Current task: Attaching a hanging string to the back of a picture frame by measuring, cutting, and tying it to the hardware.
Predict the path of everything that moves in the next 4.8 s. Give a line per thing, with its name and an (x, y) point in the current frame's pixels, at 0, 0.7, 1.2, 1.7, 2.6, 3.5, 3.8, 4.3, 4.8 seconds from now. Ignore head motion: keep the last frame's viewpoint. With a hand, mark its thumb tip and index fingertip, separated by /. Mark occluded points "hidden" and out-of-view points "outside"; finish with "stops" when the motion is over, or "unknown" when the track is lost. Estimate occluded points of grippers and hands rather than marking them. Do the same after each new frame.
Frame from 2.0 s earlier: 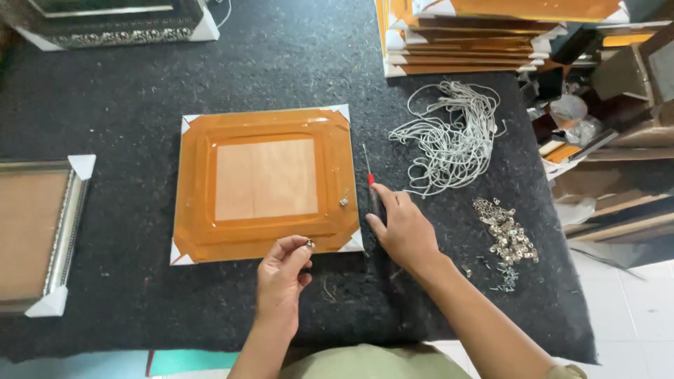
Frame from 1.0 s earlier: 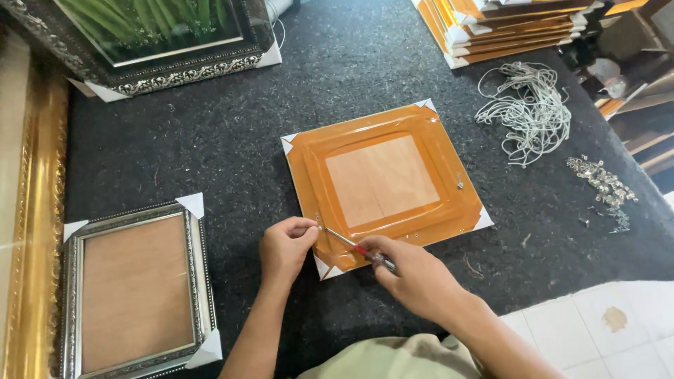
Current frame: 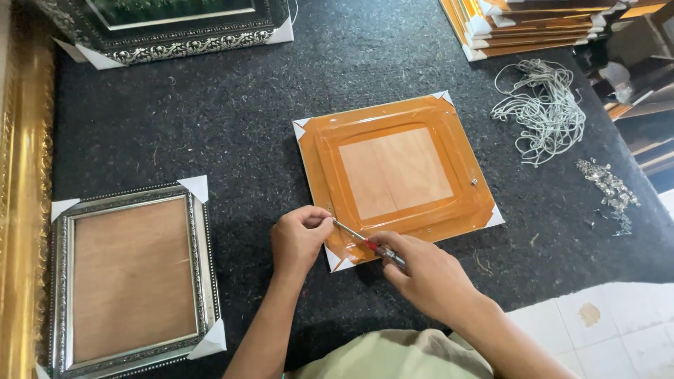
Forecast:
red-handled screwdriver: (372, 245) (368, 236) (350, 212) (345, 210) (341, 208) (338, 209) (335, 207) (331, 211) (370, 198)
small metal hanger with screw: (333, 219) (330, 217) (333, 219) (332, 221) (331, 219) (330, 220) (329, 219) (329, 218) (359, 209)
left hand: (330, 221)/(331, 220) (328, 219)/(331, 217) (326, 219)/(329, 211) (326, 219)/(333, 212) (324, 220)/(328, 213) (324, 223)/(325, 217) (325, 222)/(327, 214) (323, 220)/(326, 214) (354, 208)/(358, 202)
right hand: (389, 264)/(372, 244) (389, 259)/(372, 235) (381, 205)/(363, 216) (358, 208)/(349, 208) (348, 205)/(341, 205) (353, 207)/(354, 207) (348, 205)/(351, 205) (339, 210)/(350, 209) (383, 192)/(385, 196)

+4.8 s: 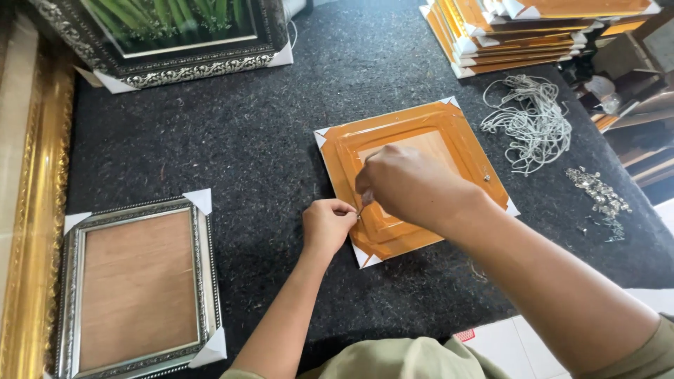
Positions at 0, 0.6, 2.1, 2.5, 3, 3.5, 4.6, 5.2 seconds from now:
red-handled screwdriver: (364, 202) (374, 199) (377, 193) (376, 194) (380, 195) (380, 199) (384, 187) (390, 191)
small metal hanger with screw: (357, 216) (365, 211) stops
left hand: (352, 215)/(356, 210) (359, 211)/(363, 205) (366, 213)/(365, 208) stops
right hand: (377, 196)/(379, 200) (388, 191)/(394, 196) (372, 172)/(392, 169) (379, 184)/(387, 192) (387, 195)/(389, 199) (415, 196)/(397, 202) (394, 176)/(384, 175) (392, 182)/(393, 191)

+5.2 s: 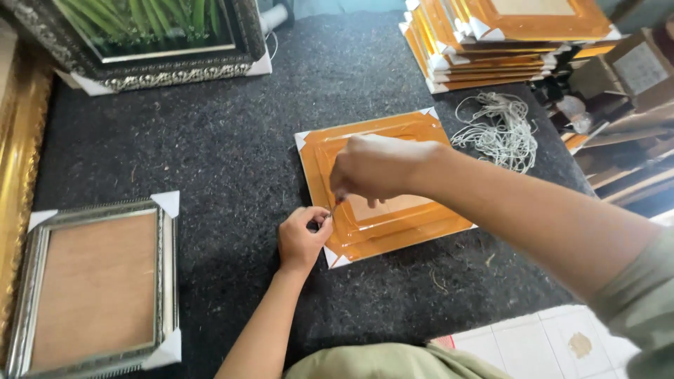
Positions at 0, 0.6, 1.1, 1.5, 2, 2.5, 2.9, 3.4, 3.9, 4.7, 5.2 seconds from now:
red-handled screwdriver: (339, 200) (341, 197) (336, 192) (336, 189) (335, 193) (327, 196) stops
right hand: (340, 192)/(343, 201) (335, 185)/(351, 191) (334, 177)/(327, 179) (347, 158)/(332, 177) (334, 181)/(341, 167) (305, 183)/(321, 171) (313, 175)/(323, 181) (308, 179)/(324, 178) (323, 189)/(326, 181) (312, 169)/(331, 166) (299, 177)/(317, 176)

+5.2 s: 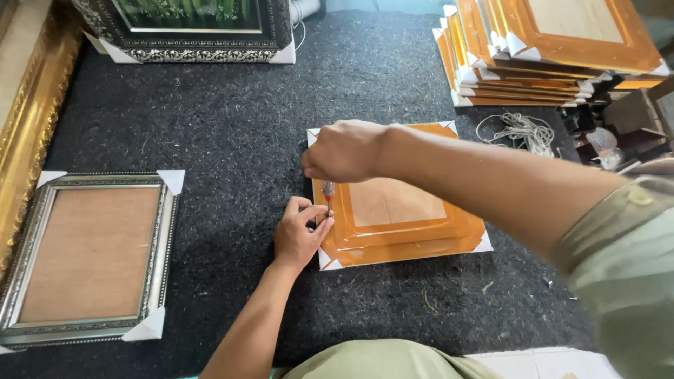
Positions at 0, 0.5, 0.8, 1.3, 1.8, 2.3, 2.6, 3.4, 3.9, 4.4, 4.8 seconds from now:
left hand: (330, 220)/(329, 213) (329, 221)/(330, 214) (330, 221)/(327, 208) (331, 222)/(327, 212) (329, 222)/(330, 213) (328, 224)/(321, 204) (329, 223)/(319, 203) (334, 223)/(327, 216) stops
right hand: (305, 173)/(323, 174) (321, 195)/(336, 181) (326, 180)/(333, 164) (326, 172)/(335, 171) (323, 185)/(333, 188) (323, 188)/(331, 187) (323, 167)/(340, 173) (335, 177)/(336, 184) (336, 190)/(358, 188) (323, 176)/(335, 175) (338, 188)/(332, 200)

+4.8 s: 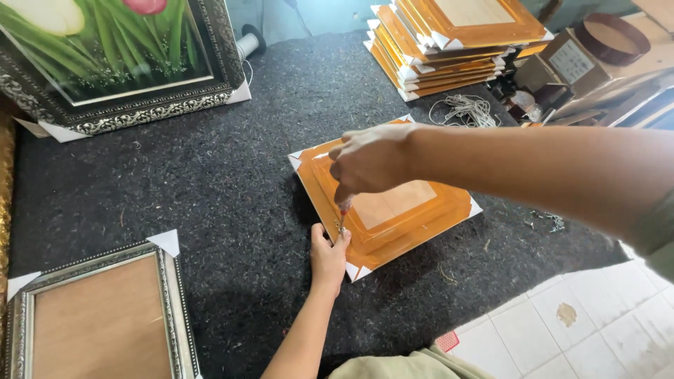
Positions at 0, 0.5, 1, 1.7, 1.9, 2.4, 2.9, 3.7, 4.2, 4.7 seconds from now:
red-handled screwdriver: (344, 208) (345, 204) (345, 208) (347, 212) (349, 211) (345, 215) (350, 214) (352, 217) (359, 208) (350, 212)
right hand: (351, 192)/(347, 205) (334, 187)/(343, 172) (359, 184)/(357, 184) (342, 201)/(348, 204) (343, 210)/(353, 192) (337, 204)/(343, 207) (358, 194)/(354, 209) (358, 204)/(357, 219) (365, 199)/(366, 196) (349, 208)/(351, 204)

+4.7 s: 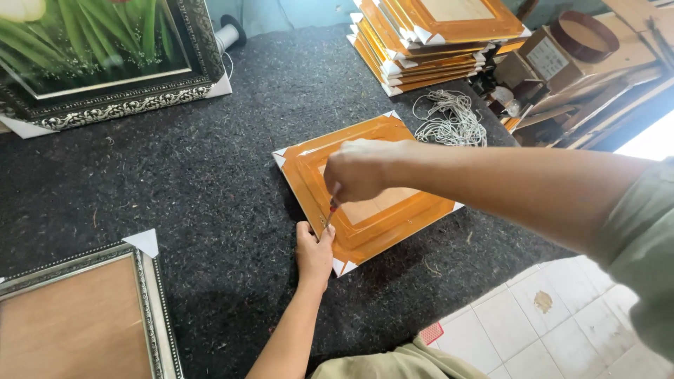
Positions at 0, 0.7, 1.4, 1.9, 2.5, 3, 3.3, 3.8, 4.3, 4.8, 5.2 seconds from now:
right hand: (332, 203)/(335, 199) (333, 203)/(329, 203) (350, 206)/(343, 211) (339, 180)/(336, 185) (347, 191)/(351, 179) (327, 201)/(326, 202) (349, 185)/(348, 174) (340, 201)/(341, 194) (369, 184)/(357, 175) (331, 184)/(344, 177) (324, 200)/(335, 195)

